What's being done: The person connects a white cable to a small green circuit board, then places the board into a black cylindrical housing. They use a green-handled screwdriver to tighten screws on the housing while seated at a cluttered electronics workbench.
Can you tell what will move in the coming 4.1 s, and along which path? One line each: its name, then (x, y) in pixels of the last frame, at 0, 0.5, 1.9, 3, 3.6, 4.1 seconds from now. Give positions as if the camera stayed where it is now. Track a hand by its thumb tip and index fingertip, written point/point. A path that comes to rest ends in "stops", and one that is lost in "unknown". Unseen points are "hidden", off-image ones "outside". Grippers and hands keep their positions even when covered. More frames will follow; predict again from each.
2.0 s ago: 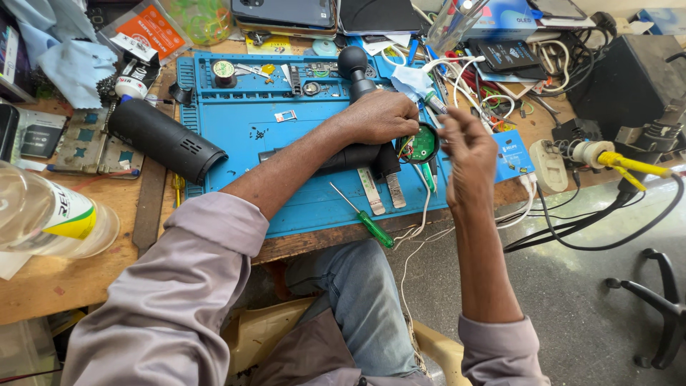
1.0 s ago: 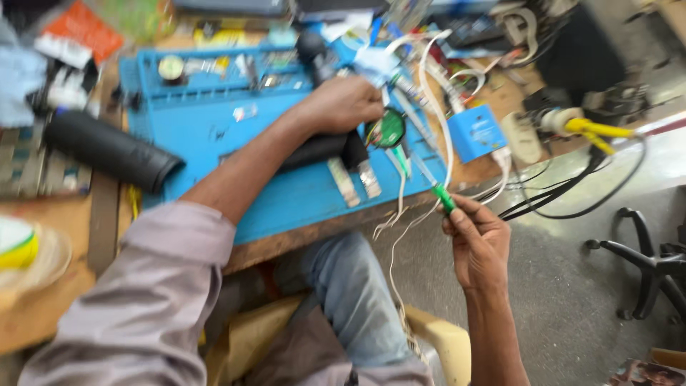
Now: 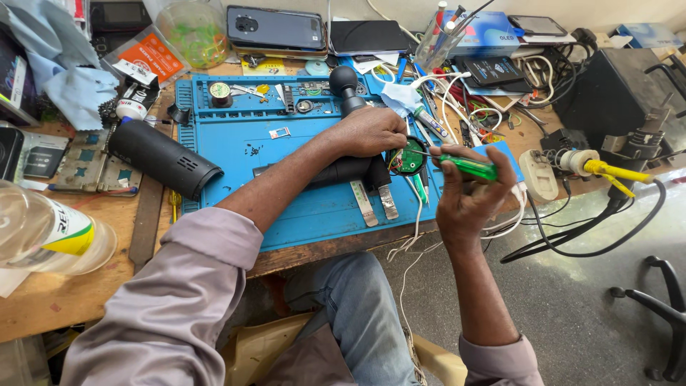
green-handled screwdriver: (459, 164) (448, 160) (456, 151) (439, 120) (439, 119) (433, 122)
right hand: (448, 162)/(490, 149) (435, 159)/(471, 148) (444, 150)/(480, 138) (416, 125)/(435, 90) (422, 125)/(435, 86) (418, 127)/(431, 91)

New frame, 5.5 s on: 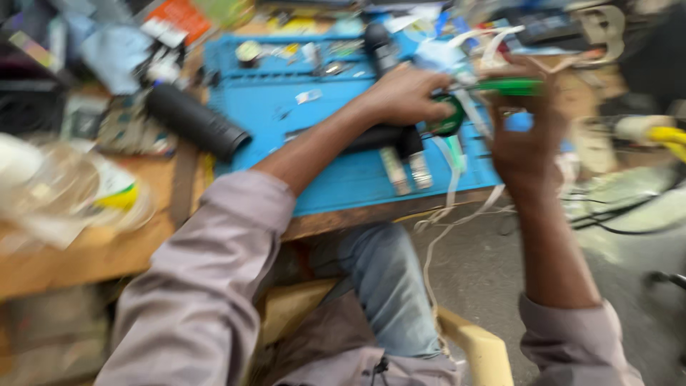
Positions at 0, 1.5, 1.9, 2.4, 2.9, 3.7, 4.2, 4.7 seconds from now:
green-handled screwdriver: (499, 86) (415, 284) (426, 291) (444, 274) (414, 275) (409, 280) (396, 283) (459, 251)
round black cap with green circuit board: (444, 114) (446, 167) stops
right hand: (489, 98)/(508, 69) (398, 285)/(415, 273) (407, 292)/(407, 288) (447, 267)/(440, 260) (419, 287)/(426, 278) (414, 284)/(415, 272) (396, 287)/(389, 273) (459, 243)/(447, 238)

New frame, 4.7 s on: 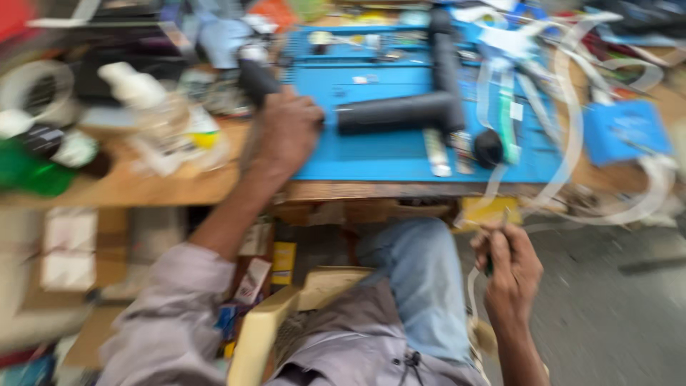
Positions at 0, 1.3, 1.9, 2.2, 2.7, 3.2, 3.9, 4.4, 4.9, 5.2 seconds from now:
green-handled screwdriver: (497, 244) (555, 251) (535, 115) (524, 103) (520, 101) (540, 92) (571, 178) (593, 144) (564, 139) (568, 131)
round black cap with green circuit board: (488, 148) (495, 139) (488, 91) stops
left hand: (317, 122)/(321, 121) (483, 147)/(489, 137) (478, 84)/(510, 64) (484, 83)/(506, 63) (481, 83)/(504, 65) (491, 99)/(511, 85) (491, 101)/(514, 95) stops
right hand: (498, 236)/(486, 230) (536, 231)/(536, 227) (507, 106)/(515, 103) (499, 101)/(509, 95) (498, 99)/(508, 94) (499, 109)/(514, 99) (586, 159)/(570, 135) (561, 141)/(554, 136) (538, 147)/(578, 112) (545, 140)/(620, 96)

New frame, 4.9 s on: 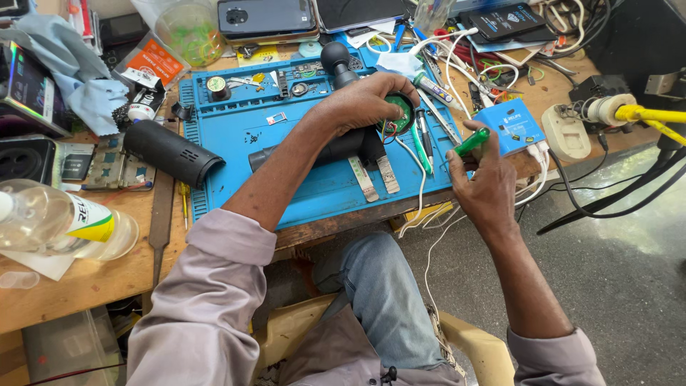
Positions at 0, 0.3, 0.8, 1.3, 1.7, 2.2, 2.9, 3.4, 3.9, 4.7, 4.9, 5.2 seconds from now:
green-handled screwdriver: (467, 144) (469, 137) (460, 110) (452, 115) (448, 114) (438, 109) (430, 94) (433, 92) (426, 95) (534, 84) (433, 157) (306, 191)
round black cap with green circuit board: (396, 114) (396, 114) (396, 113) (397, 114) (398, 114) (398, 114) (400, 115) (397, 113) (400, 114) (402, 112) (411, 108) (412, 113)
left hand: (401, 120)/(416, 107) (402, 120)/(417, 107) (403, 118)/(418, 106) (403, 119)/(418, 106) (401, 117)/(416, 107) (403, 118)/(418, 107) (401, 115)/(417, 104) (400, 114)/(417, 103) (400, 115)/(418, 103) (403, 111)/(421, 96) (411, 108)/(434, 91) (414, 110)/(437, 101)
right hand: (449, 153)/(472, 119) (453, 147)/(500, 104) (438, 116)/(499, 94) (431, 120)/(484, 98) (429, 118)/(483, 97) (424, 113)/(463, 87) (419, 105)/(424, 66) (415, 96)/(430, 52) (415, 100)/(427, 71) (488, 100)/(504, 81) (405, 167)/(412, 153) (311, 193)/(298, 177)

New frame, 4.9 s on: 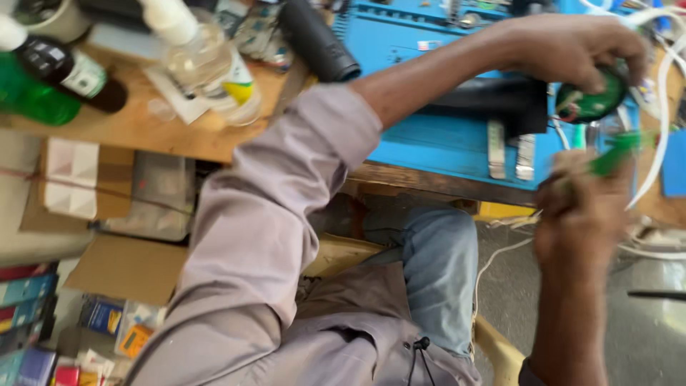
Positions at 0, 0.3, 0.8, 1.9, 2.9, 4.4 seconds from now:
green-handled screwdriver: (609, 159) (423, 138) hidden hidden (647, 125) (579, 131)
round black cap with green circuit board: (592, 92) (592, 98) (601, 96) (572, 79) (542, 96) (543, 95)
left hand: (593, 92)/(640, 81) (597, 95)/(637, 96) (601, 89)/(641, 92) (573, 77)/(618, 71) (538, 97)/(571, 62) (537, 98)/(565, 65)
right hand: (562, 157)/(580, 145) (428, 141)/(423, 119) (401, 99)/(410, 90) (350, 128)/(355, 104) (615, 117)/(608, 121) (585, 112)/(589, 113)

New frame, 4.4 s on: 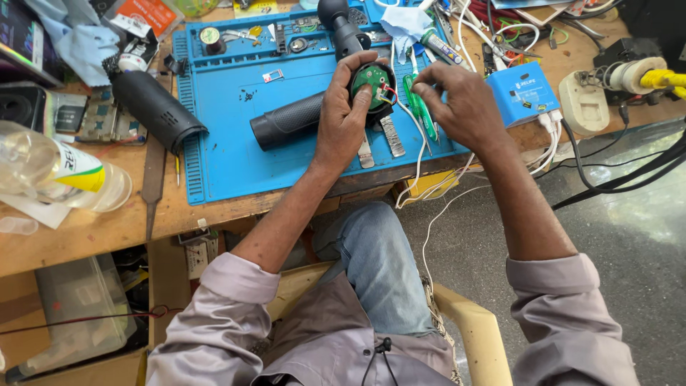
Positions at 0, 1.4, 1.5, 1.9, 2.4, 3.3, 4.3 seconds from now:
round black cap with green circuit board: (373, 86) (385, 73) (386, 72) (386, 74) (390, 74) (392, 74) (385, 78)
left hand: (370, 89)/(376, 58) (382, 73)/(399, 46) (384, 71)/(400, 46) (387, 73)/(401, 46) (389, 72)/(403, 46) (393, 74)/(404, 50) (392, 85)/(403, 57)
right hand: (415, 87)/(420, 86) (401, 80)/(396, 67) (403, 80)/(400, 68) (402, 89)/(400, 76) (404, 80)/(401, 71) (410, 79)/(406, 46) (413, 69)/(412, 41)

